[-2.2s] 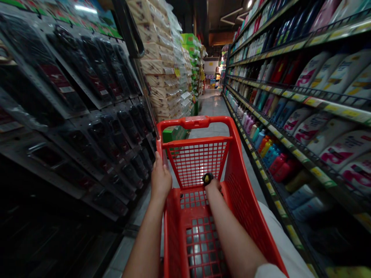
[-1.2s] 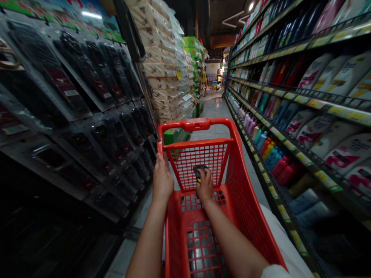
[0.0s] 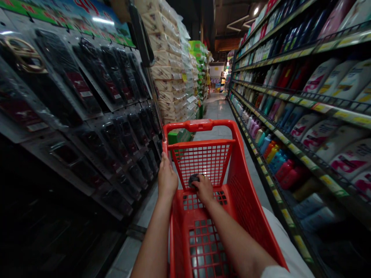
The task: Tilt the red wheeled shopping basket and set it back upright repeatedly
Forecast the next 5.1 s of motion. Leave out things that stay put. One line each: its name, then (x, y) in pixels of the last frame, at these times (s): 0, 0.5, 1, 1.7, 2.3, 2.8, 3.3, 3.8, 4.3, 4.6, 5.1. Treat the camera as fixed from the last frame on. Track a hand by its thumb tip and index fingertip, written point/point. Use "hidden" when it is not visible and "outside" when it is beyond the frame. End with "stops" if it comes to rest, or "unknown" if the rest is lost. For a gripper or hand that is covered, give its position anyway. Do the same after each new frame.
gray and yellow cleaning cloth: (194, 181) (212, 190) (215, 182) (193, 167) (176, 191) (176, 186) (177, 188) (175, 187) (184, 208) (189, 220) (182, 197)
left hand: (170, 167)/(165, 151) (171, 166)/(164, 150) (170, 167)/(164, 151) (167, 166)/(162, 153) (164, 162)/(162, 153) (166, 162)/(163, 153) (166, 162)/(162, 153) (167, 161)/(163, 152) (166, 161)/(164, 151) (168, 160)/(163, 152) (169, 162)/(165, 152)
right hand: (198, 187)/(190, 184) (217, 189)/(212, 182) (217, 183)/(220, 175) (197, 180)/(191, 168) (175, 188)/(172, 181) (175, 185)/(171, 173) (172, 188)/(173, 177) (174, 194)/(168, 175) unknown

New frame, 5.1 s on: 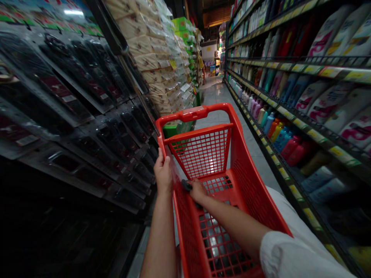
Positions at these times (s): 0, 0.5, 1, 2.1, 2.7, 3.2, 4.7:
gray and yellow cleaning cloth: (188, 187) (197, 204) (190, 185) (224, 182) (216, 194) (196, 222) (174, 187)
left hand: (168, 156)/(162, 146) (174, 161)/(162, 146) (171, 162)/(162, 147) (171, 161)/(162, 145) (173, 159)/(162, 143) (169, 157)/(160, 143) (138, 163)/(154, 148)
right hand: (191, 193)/(186, 185) (191, 225)/(188, 225) (189, 190)/(186, 191) (223, 182)/(220, 182) (218, 194)/(215, 193) (192, 214)/(188, 211) (181, 193)/(164, 185)

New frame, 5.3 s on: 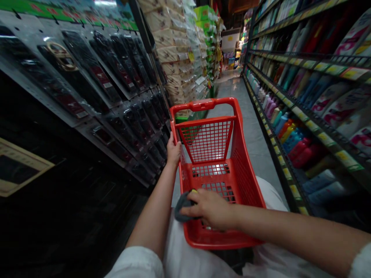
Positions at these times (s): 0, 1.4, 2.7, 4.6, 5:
gray and yellow cleaning cloth: (185, 205) (195, 216) (193, 190) (185, 183) (194, 190)
right hand: (193, 214)/(178, 213) (196, 213)/(181, 201) (199, 197)/(194, 197) (184, 182)/(178, 170) (192, 193)/(182, 178)

